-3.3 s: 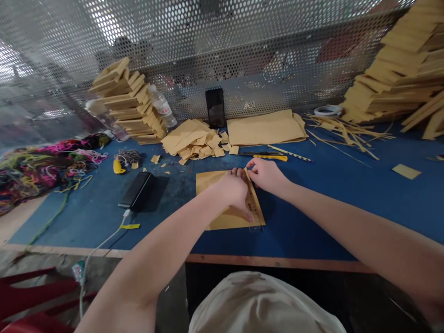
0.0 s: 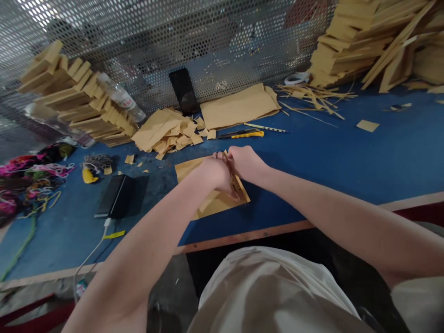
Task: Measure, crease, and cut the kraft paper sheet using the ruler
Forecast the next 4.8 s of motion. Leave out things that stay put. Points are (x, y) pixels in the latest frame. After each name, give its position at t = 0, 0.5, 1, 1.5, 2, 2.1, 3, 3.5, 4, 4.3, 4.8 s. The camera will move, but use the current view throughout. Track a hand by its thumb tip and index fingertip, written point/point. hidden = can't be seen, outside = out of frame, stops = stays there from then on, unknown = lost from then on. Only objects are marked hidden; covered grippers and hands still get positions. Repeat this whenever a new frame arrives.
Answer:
clear plastic ruler: (236, 183) (236, 182) (234, 197) (234, 201) (236, 171) (234, 171) (230, 180) (230, 181) stops
small clear plastic protractor: hidden (264, 192) (275, 182) stops
left hand: (238, 201)/(230, 166) (238, 203)/(225, 156) (229, 190)/(223, 170) (217, 175)/(221, 170) (223, 178)/(227, 159) (222, 178)/(226, 159) (225, 179)/(227, 163) (234, 190)/(225, 160) (234, 195)/(225, 161) stops
right hand: (232, 161)/(230, 164) (263, 196)/(259, 192) (272, 185)/(277, 184) (273, 245)/(249, 231) (253, 199)/(233, 189) (252, 200)/(230, 189) (231, 210)/(223, 197) (237, 203)/(230, 193) (247, 138)/(244, 134) (253, 136)/(249, 133) (233, 163)/(238, 152)

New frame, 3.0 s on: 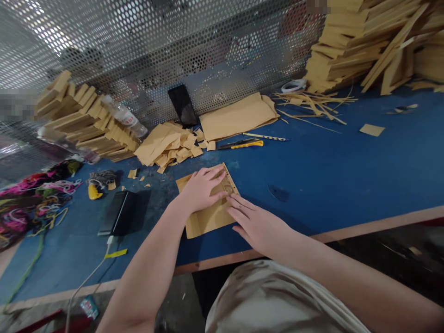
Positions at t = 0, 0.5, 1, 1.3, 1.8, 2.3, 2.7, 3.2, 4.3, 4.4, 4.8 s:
yellow utility knife: (243, 143) (243, 143) (243, 143) (239, 145) (241, 152) (244, 155) (241, 151) stops
small clear plastic protractor: (279, 192) (279, 192) (279, 192) (279, 192) (279, 192) (279, 192) (277, 191) hidden (241, 176) stops
left hand: (227, 191)/(228, 174) (236, 203)/(225, 171) (236, 208)/(226, 172) stops
right hand: (233, 225)/(225, 211) (240, 217)/(232, 206) (246, 149)/(243, 144) (253, 146)/(248, 143) (233, 174)/(238, 164) (249, 163)/(250, 156) (268, 185)/(278, 176) unknown

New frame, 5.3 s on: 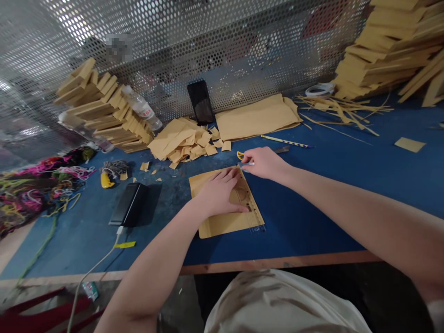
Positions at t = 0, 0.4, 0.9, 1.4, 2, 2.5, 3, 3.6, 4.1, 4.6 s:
small clear plastic protractor: (246, 165) (243, 156) (247, 168) (254, 184) (272, 225) (261, 195) (253, 186) (256, 195) (269, 229) (254, 174)
right hand: (243, 167)/(243, 165) (241, 157)/(241, 156) (244, 171)/(246, 169) (251, 188)/(253, 188) (272, 228)/(279, 234) (260, 196)/(257, 192) (256, 185)/(251, 190) (264, 197)/(256, 203) (278, 230)/(272, 241) (253, 181)/(253, 180)

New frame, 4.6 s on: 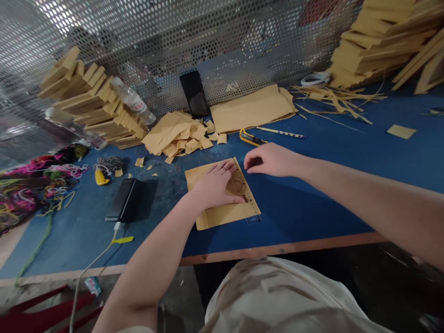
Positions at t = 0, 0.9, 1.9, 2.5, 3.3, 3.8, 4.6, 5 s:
yellow utility knife: (253, 139) (242, 136) (257, 130) stops
small clear plastic protractor: (250, 166) (248, 146) hidden hidden hidden hidden hidden hidden
right hand: (249, 172)/(248, 172) (243, 149)/(244, 149) (261, 144)/(253, 143) (261, 171)/(248, 174) (265, 184)/(253, 187) (265, 185)/(253, 186) (263, 190)/(247, 189) (263, 189)/(248, 188)

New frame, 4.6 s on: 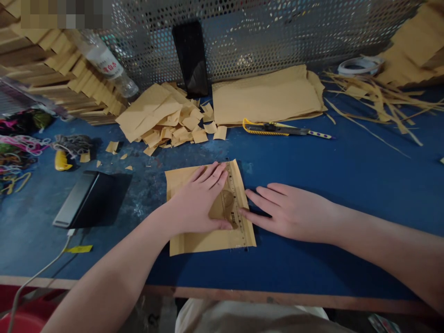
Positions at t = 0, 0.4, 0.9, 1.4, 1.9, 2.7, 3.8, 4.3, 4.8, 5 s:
small clear plastic protractor: hidden hidden hidden hidden (257, 169) (241, 164) (232, 162) (237, 180) (236, 176) (242, 193)
left hand: (234, 229)/(228, 172) (237, 236)/(228, 172) (237, 237)/(228, 171) (236, 235)/(230, 173) (232, 231)/(227, 171) (231, 229)/(230, 175) (232, 228)/(224, 187) (230, 230)/(226, 187) (230, 227)/(226, 183) (231, 229)/(229, 184)
right hand: (260, 215)/(240, 209) (260, 214)/(241, 209) (259, 211)/(243, 208) (263, 195)/(253, 198) (255, 168)/(246, 171) (236, 160)/(235, 157) (235, 159)/(229, 159) (238, 180)/(234, 180) (237, 176)/(233, 175) (243, 196)/(239, 195)

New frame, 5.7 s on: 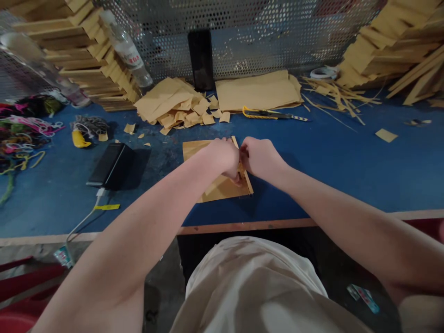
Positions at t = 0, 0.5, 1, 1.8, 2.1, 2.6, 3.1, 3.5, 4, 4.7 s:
clear plastic ruler: (240, 175) (239, 173) (237, 171) (238, 182) (237, 195) (263, 180) (249, 169) (244, 168) (257, 158) (255, 158)
small clear plastic protractor: (245, 155) (253, 190) (279, 177) (269, 187) (280, 200) (305, 233) (269, 199) (254, 198) (284, 189) (281, 187)
left hand: (238, 185)/(232, 159) (239, 186)/(234, 159) (237, 187)/(234, 144) (235, 177)/(230, 155) (235, 165)/(231, 160) (223, 147)/(231, 132) (227, 156)/(241, 146) (227, 156)/(237, 150) (227, 158)/(239, 152) (223, 161)/(240, 156)
right hand: (245, 155)/(241, 154) (255, 191)/(251, 191) (280, 171)/(274, 171) (261, 190)/(258, 187) (247, 227)/(239, 218) (301, 224)/(296, 217) (262, 192)/(250, 187) (256, 193)/(241, 188) (282, 182)/(275, 178) (272, 185)/(271, 181)

